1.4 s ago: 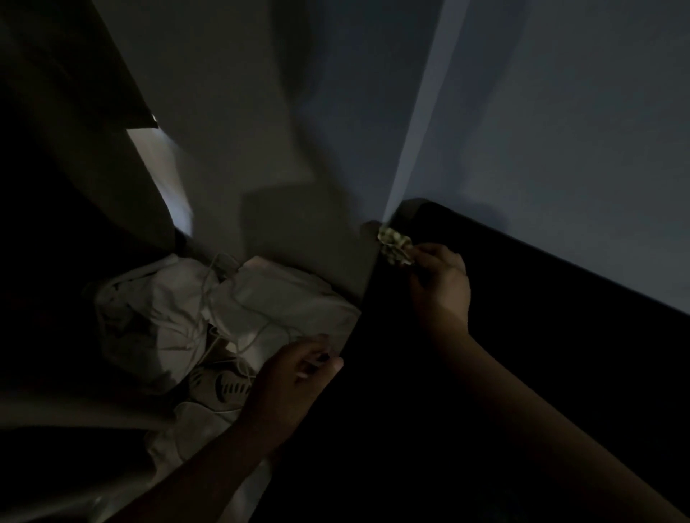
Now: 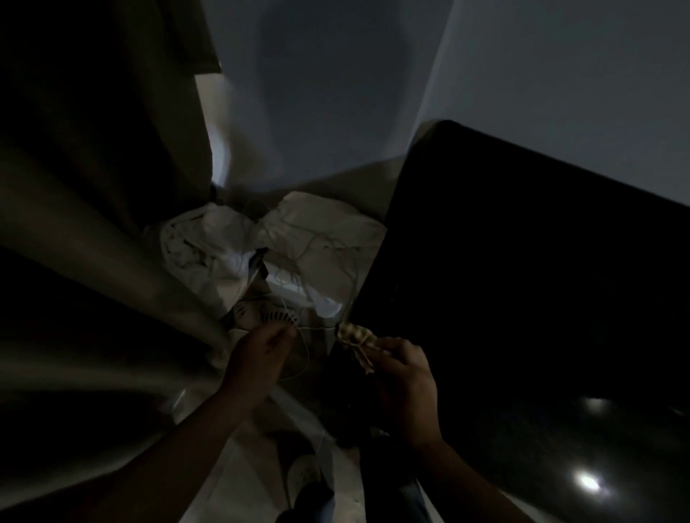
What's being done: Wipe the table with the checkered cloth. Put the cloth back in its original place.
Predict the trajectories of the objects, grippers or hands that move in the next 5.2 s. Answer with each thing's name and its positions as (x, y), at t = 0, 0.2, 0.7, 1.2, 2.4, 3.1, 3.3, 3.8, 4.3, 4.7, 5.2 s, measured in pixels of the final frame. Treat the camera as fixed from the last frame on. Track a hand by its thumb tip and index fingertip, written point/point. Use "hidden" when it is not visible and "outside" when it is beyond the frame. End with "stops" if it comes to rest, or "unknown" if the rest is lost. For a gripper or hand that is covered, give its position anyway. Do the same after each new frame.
checkered cloth: (358, 343) (343, 379) (359, 336) (397, 418) hidden hidden hidden hidden hidden hidden hidden
left hand: (292, 331)/(298, 336) (286, 346)/(291, 354) (267, 350)/(270, 359) (306, 353)/(309, 371) outside unknown
right hand: (363, 370)/(360, 348) (343, 419)/(346, 386) (357, 337)/(364, 328) (394, 438)/(397, 421) unknown

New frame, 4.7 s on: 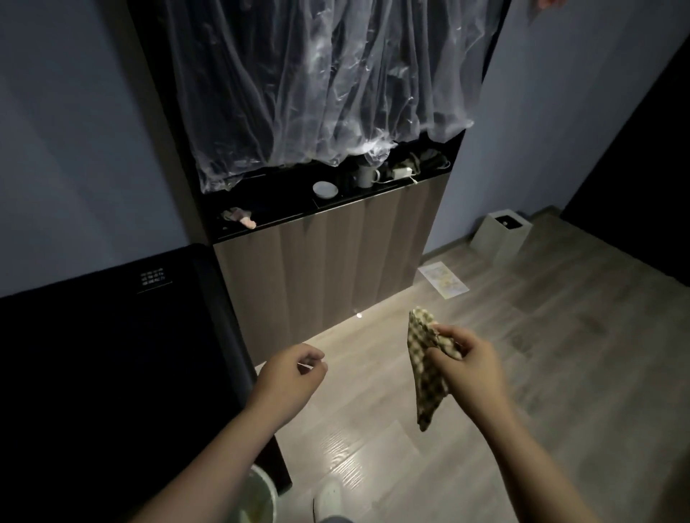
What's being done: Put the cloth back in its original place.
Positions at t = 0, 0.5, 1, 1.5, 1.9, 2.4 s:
checkered cloth: (427, 363) (375, 231) (342, 191) (308, 198) (296, 204) (293, 203)
left hand: (325, 364)/(327, 358) (314, 248)/(314, 244) (303, 209)/(302, 206) (279, 215)/(279, 211) (271, 216)/(270, 212) (273, 228)/(270, 227)
right hand: (431, 352)/(428, 326) (374, 221)/(380, 210) (337, 182)/(339, 178) (311, 191)/(308, 191) (301, 202)/(300, 195) (304, 214)/(296, 204)

